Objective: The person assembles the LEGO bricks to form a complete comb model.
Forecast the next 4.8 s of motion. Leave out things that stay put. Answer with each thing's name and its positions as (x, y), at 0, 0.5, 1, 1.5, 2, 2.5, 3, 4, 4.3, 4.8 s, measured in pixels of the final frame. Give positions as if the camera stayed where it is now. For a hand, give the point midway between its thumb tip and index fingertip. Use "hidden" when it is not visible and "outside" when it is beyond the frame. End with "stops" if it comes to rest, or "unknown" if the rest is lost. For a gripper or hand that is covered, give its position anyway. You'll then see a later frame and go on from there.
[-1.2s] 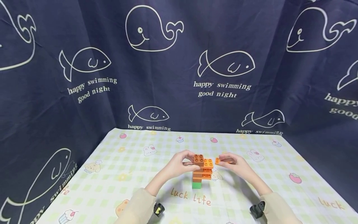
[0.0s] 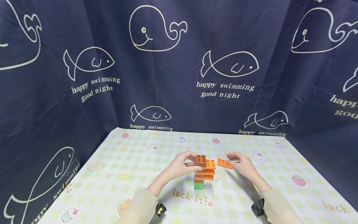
flat orange LEGO plate: (225, 164) (225, 164) (225, 164) (225, 165) (225, 166) (226, 167) (225, 168) (229, 161) (227, 158) (223, 155)
right hand: (230, 158) (231, 162) (231, 165) (231, 167) (231, 169) (230, 169) (229, 171) (232, 162) (230, 159) (227, 156)

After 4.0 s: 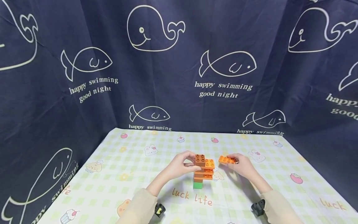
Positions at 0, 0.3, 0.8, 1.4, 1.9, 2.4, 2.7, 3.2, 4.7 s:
flat orange LEGO plate: (228, 160) (226, 157) (222, 155) (219, 152) (215, 151) (210, 153) (208, 154) stops
right hand: (231, 161) (229, 158) (225, 155) (222, 152) (217, 151) (212, 154) (211, 155) (209, 157) (208, 158)

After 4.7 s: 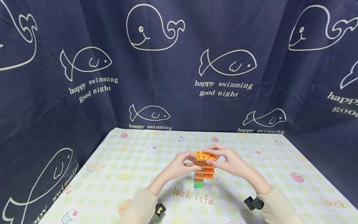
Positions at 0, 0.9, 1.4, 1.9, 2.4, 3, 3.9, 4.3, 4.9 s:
flat orange LEGO plate: (206, 156) (206, 157) (206, 157) (206, 156) (206, 156) (204, 152) (200, 151) (200, 150) (199, 154)
left hand: (203, 165) (203, 165) (202, 165) (202, 165) (202, 165) (200, 161) (196, 161) stops
right hand: (209, 158) (209, 159) (208, 159) (211, 158) (216, 158) (216, 155) (210, 154) (209, 153) (209, 156)

